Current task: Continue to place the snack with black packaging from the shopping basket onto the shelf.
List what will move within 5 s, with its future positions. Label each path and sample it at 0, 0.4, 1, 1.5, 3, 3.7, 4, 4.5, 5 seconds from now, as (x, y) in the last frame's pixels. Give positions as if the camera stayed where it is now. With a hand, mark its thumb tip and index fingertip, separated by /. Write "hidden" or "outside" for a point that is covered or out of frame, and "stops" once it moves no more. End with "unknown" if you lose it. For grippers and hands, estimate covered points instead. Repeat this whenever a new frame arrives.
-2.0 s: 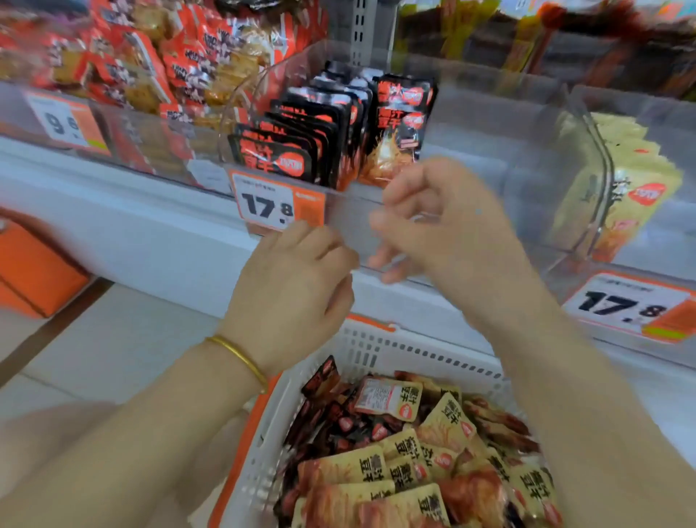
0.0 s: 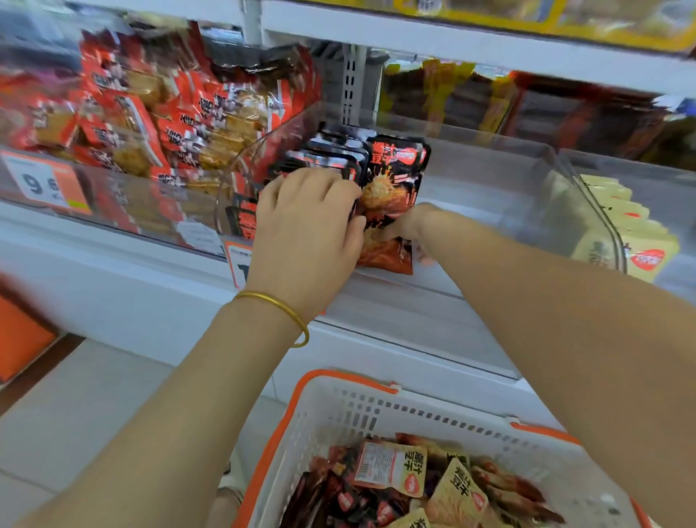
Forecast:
black dried tofu snack packet: hidden (390, 229) (392, 194) (390, 190) (403, 197) (403, 197) hidden hidden hidden
black dried tofu snack packet: hidden hidden hidden hidden (312, 501) (452, 355) (417, 183) (390, 190) (387, 192)
left hand: (358, 217)/(351, 202) (357, 214)/(349, 198) (358, 211)/(350, 198) (360, 212)/(352, 198) (358, 394)/(367, 379) (424, 277)/(431, 262) (363, 223)/(353, 203) (356, 237)/(347, 224) (355, 235)/(347, 225)

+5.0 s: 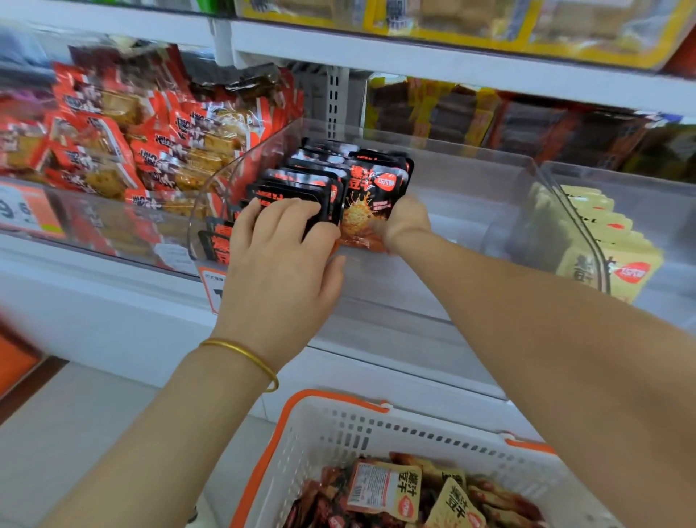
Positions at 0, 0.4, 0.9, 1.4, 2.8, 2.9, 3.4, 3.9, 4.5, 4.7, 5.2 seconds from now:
black dried tofu snack packet: hidden hidden hidden (351, 485) (371, 216) (372, 216) (372, 218) (373, 239) stops
black dried tofu snack packet: hidden hidden hidden hidden hidden hidden hidden hidden hidden (319, 518) (384, 470)
left hand: (333, 257)/(327, 245) (341, 315)/(340, 305) (310, 449)/(313, 418) (334, 454)/(336, 412) (325, 258)/(316, 248) (324, 258)/(315, 247) (326, 257)/(324, 245) (343, 434)/(328, 411) (329, 445)/(326, 420) (333, 455)/(327, 433) (381, 422)/(380, 418)
right hand: (367, 220)/(386, 220) (380, 241)/(406, 246) (307, 513)/(285, 488) (384, 461)/(370, 470) (363, 225)/(390, 218) (365, 226)/(390, 219) (379, 224)/(394, 215) (352, 501)/(345, 505) (342, 518)/(343, 509) (338, 507)/(344, 516) (420, 420)/(421, 413)

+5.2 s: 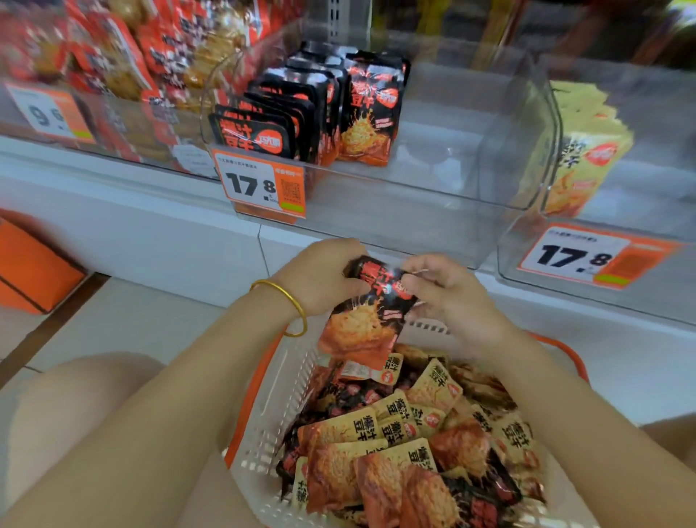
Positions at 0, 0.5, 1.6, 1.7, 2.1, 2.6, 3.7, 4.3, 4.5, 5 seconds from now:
black dried tofu snack packet: (368, 312) (400, 48) (369, 118) (367, 120) (367, 120) (367, 120) hidden hidden hidden hidden
left hand: (367, 282)/(366, 277) (324, 108)/(319, 86) (325, 143)/(319, 134) (323, 146)/(323, 135) (319, 284)/(316, 283) (342, 286)/(344, 274) (326, 138)/(315, 124) (321, 145)/(312, 141) (322, 143)/(312, 140) (333, 216)/(335, 203)
right hand: (399, 281)/(399, 274) (387, 75)/(403, 53) (371, 137)/(393, 130) (378, 118)/(410, 98) (362, 335)/(359, 338) (379, 391)/(375, 387) (358, 139)/(373, 122) (352, 134)/(394, 127) (349, 141)/(384, 137) (375, 196)/(400, 181)

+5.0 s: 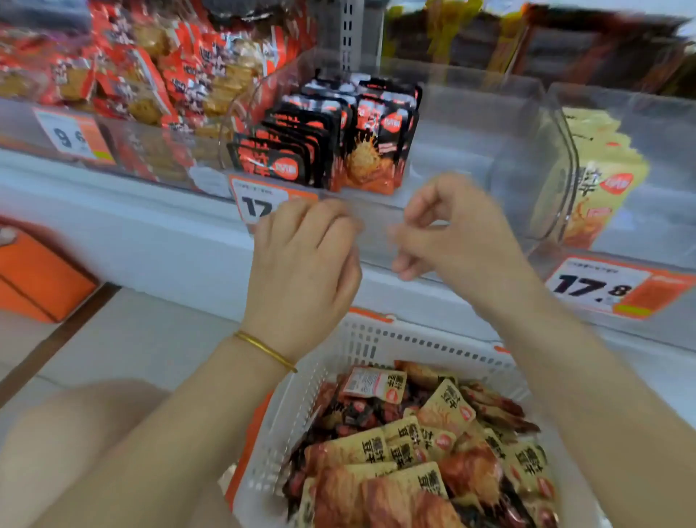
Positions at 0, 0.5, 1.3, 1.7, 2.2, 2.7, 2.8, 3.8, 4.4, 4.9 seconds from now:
black dried tofu snack packet: hidden hidden (391, 348) (433, 103) (378, 152) (374, 152) (374, 150) (373, 153) (373, 153) hidden
black dried tofu snack packet: hidden hidden hidden hidden hidden hidden hidden hidden (368, 380) (420, 121)
left hand: (348, 245)/(350, 231) (331, 320)/(327, 307) (380, 304)/(369, 316) (345, 132)/(344, 118) (348, 176)/(337, 170) (349, 175)/(336, 166) (347, 176)/(335, 163) (355, 317)/(354, 295) (381, 344)/(367, 332) (327, 136)/(320, 125)
right hand: (390, 225)/(416, 212) (323, 432)/(298, 426) (409, 333)/(409, 325) (419, 129)/(431, 112) (375, 164)/(396, 157) (365, 168)/(396, 169) (369, 169)/(400, 164) (361, 428)/(359, 428) (389, 346)/(388, 350) (406, 147)/(411, 122)

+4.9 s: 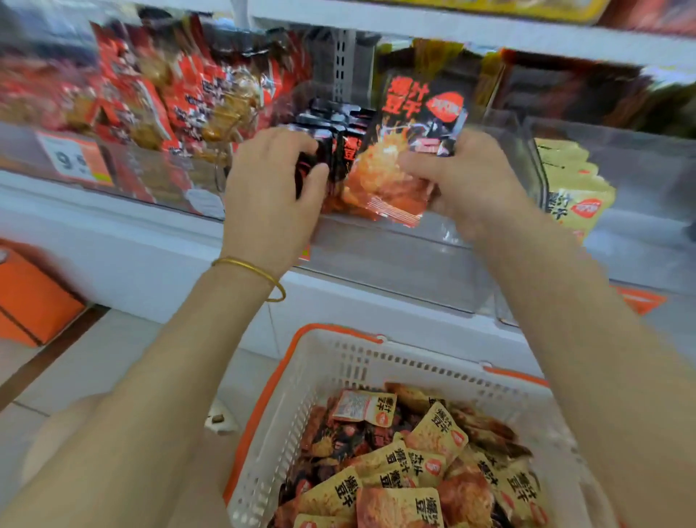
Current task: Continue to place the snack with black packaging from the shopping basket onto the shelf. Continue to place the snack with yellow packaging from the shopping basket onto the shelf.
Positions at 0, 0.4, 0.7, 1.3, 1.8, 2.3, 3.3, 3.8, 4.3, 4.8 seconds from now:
black dried tofu snack packet: (403, 150) (363, 179) stops
yellow dried tofu snack packet: (377, 462) (377, 462) (377, 462) (377, 462) (377, 462) (378, 457) outside (560, 231) (573, 224) (573, 224)
left hand: (318, 163)/(312, 153) (329, 198)/(315, 181) (327, 199)/(314, 182) (334, 217)/(337, 193) (358, 359)/(356, 342) (377, 360)/(374, 347) (672, 197)/(618, 177) (566, 257)/(546, 224) (570, 269)/(568, 239) (465, 393)/(453, 396)
right hand: (391, 173)/(396, 151) (357, 198)/(376, 196) (358, 194)/(375, 201) (390, 174)/(420, 164) (397, 424)/(392, 422) (394, 433)/(397, 439) outside (555, 247)/(564, 242) (595, 225)/(643, 224) (496, 472)/(513, 475)

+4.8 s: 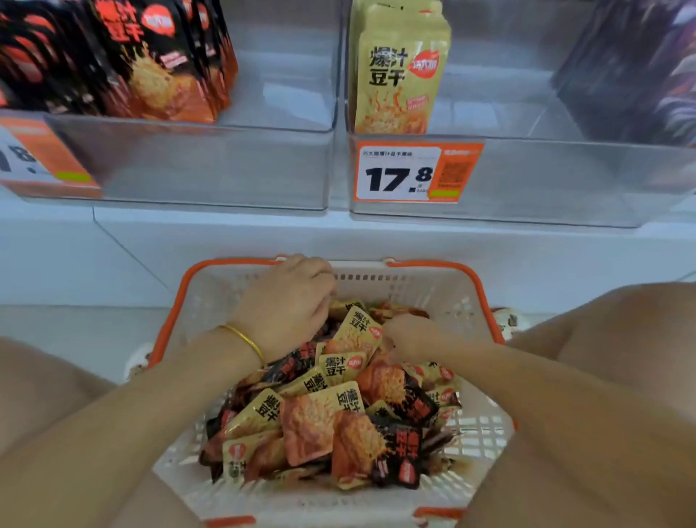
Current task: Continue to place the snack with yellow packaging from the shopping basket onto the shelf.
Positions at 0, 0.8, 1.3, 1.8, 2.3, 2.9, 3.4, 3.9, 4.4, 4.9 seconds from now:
black dried tofu snack packet: (398, 392) (347, 309) (250, 213) (185, 84) (169, 69) (151, 63) stops
yellow dried tofu snack packet: hidden (390, 372) (390, 372) (390, 372) (390, 372) (390, 372) (390, 372) (371, 344) (449, 151) (415, 99)
left hand: (328, 295)/(326, 300) (340, 318)/(329, 317) (226, 166)/(203, 104) (91, 93)/(89, 95) (85, 92)/(87, 100) (261, 260)/(275, 248) (312, 291)/(312, 296) (351, 310)/(351, 298) (424, 115)/(417, 99) (388, 112)/(372, 39)
right hand: (389, 354)/(400, 352) (368, 297)/(370, 281) (235, 239)/(250, 223) (169, 108)/(196, 92) (155, 103)/(204, 111) (354, 301)/(363, 308) (388, 366)/(388, 339) (377, 322)/(383, 320) (438, 173)/(446, 129) (414, 102)/(446, 82)

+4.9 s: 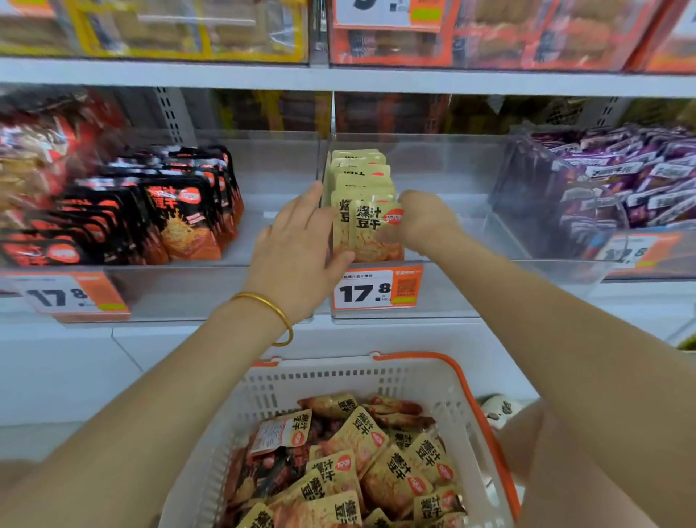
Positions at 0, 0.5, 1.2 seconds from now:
yellow dried tofu snack packet: (375, 231) (363, 229) (362, 222)
left hand: (351, 249)/(337, 203) (352, 256)/(338, 219) (340, 415)/(354, 397)
right hand: (374, 233)/(395, 220) (359, 237)/(386, 223) (405, 461)/(408, 459)

